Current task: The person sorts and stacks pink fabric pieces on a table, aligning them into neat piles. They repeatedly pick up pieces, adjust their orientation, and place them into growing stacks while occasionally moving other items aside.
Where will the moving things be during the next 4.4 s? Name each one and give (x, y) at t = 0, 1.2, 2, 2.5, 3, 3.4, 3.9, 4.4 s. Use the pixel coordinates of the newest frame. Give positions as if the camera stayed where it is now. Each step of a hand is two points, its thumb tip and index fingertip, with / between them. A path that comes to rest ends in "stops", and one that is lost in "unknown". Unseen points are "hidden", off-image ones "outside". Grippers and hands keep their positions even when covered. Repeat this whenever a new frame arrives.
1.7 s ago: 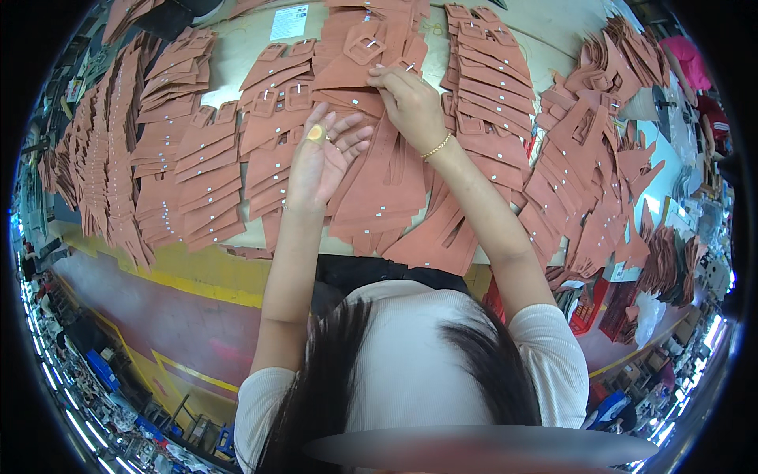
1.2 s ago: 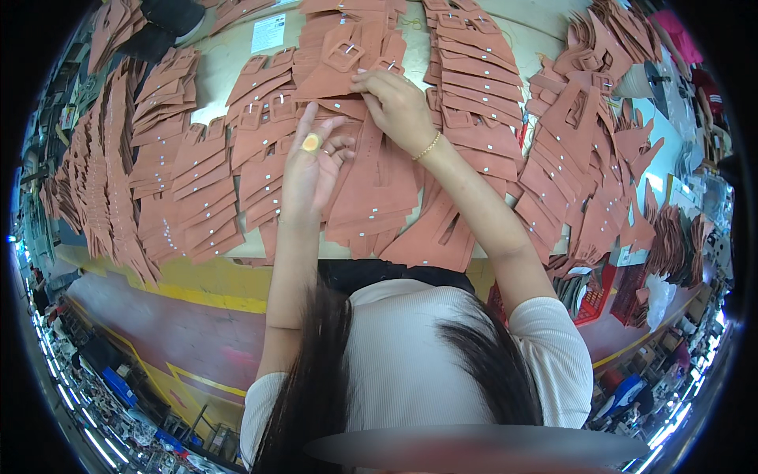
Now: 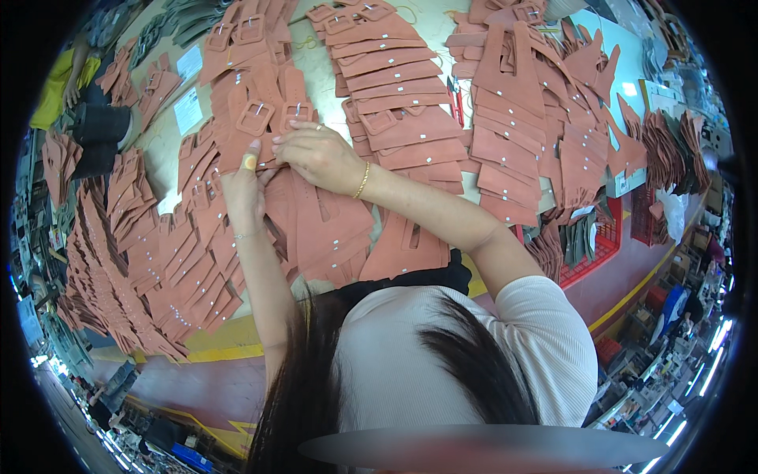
pink fabric piece with buckles: (265, 126) (258, 135) (291, 120) (298, 122) (300, 122) (296, 121) (297, 119) (280, 114)
left hand: (253, 142)/(255, 141) (247, 149)/(257, 136) (226, 158)/(238, 140) (226, 159)/(236, 142) (224, 159)/(236, 140) (232, 153)/(243, 139) (231, 153)/(242, 139) (243, 146)/(242, 133)
right hand: (289, 159)/(280, 158) (280, 102)/(275, 97) (275, 162)/(267, 151) (280, 166)/(273, 155) (282, 168)/(272, 155) (276, 166)/(266, 152) stops

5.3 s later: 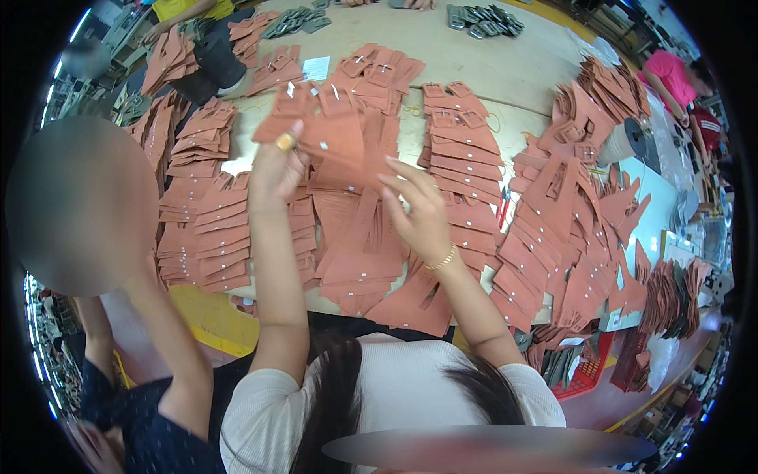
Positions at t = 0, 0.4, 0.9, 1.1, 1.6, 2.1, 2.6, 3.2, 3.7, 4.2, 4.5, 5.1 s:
pink fabric piece with buckles: (317, 130) (269, 61) (277, 85) stops
left hand: (294, 123)/(296, 112) (265, 75)/(264, 70) (267, 98)/(260, 112) (248, 104)/(249, 117) (271, 247)/(279, 252) (314, 274)/(320, 272) (319, 276)/(324, 270) (317, 282)/(323, 279) (328, 292)/(333, 296) (322, 291)/(325, 299) (314, 287)/(318, 294) (315, 283)/(319, 287)
right hand: (384, 194)/(383, 179) (415, 201)/(411, 192) (424, 208)/(420, 198) (430, 226)/(426, 216) (445, 259)/(441, 247) (442, 284)/(441, 274) (440, 281)/(437, 272) (429, 283)/(428, 275) (412, 297)/(409, 287) (405, 301)/(402, 291) (417, 314)/(415, 305) (420, 332)/(429, 314)

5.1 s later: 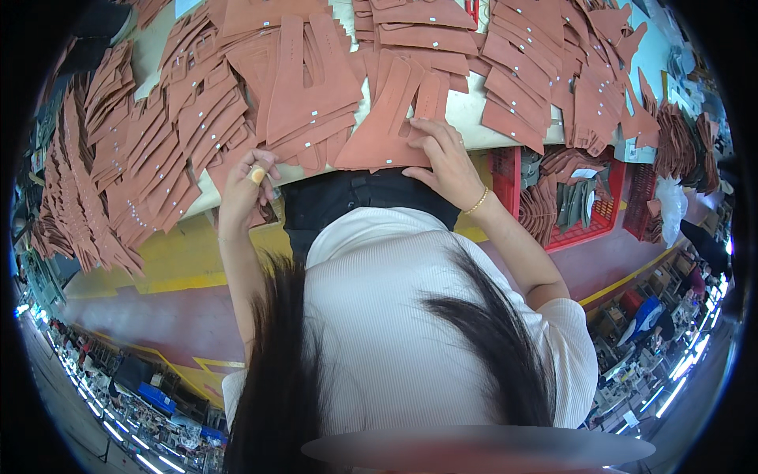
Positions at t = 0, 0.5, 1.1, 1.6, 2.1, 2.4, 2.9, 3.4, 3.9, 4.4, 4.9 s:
left hand: (266, 156)/(274, 160) (259, 145)/(265, 145) (280, 120)/(270, 125) (268, 100)/(269, 102) (253, 120)/(242, 136) (304, 129)/(334, 172) (357, 143)/(358, 142) (361, 142)/(362, 140) (357, 143)/(358, 140) (350, 144)/(352, 144) (350, 143)/(350, 145)
right hand: (412, 172)/(415, 146) (415, 168)/(415, 148) (410, 170)/(410, 150) (403, 167)/(402, 153) (405, 162)/(411, 154) (412, 151)/(421, 144) (430, 147)/(438, 142) (516, 52)/(528, 34) (516, 94)/(524, 72) (530, 106)/(521, 93) (516, 116)/(512, 96)

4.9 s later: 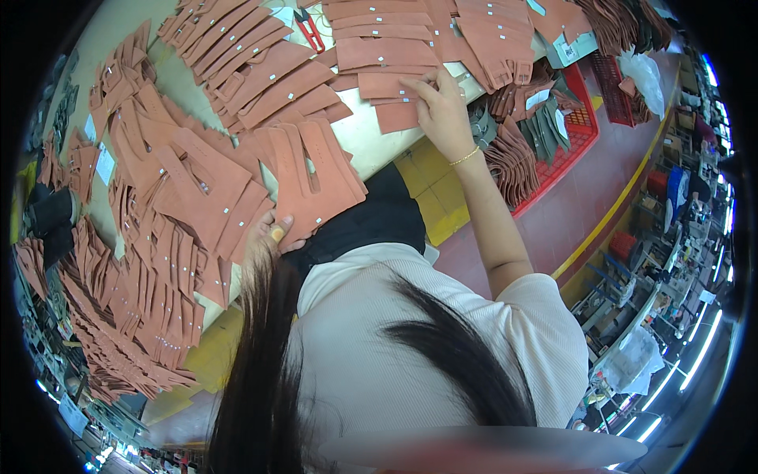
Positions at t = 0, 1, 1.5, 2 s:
right hand: (419, 98)/(402, 82) (404, 86)/(383, 62) (397, 72)/(397, 45) (407, 69)/(412, 64)

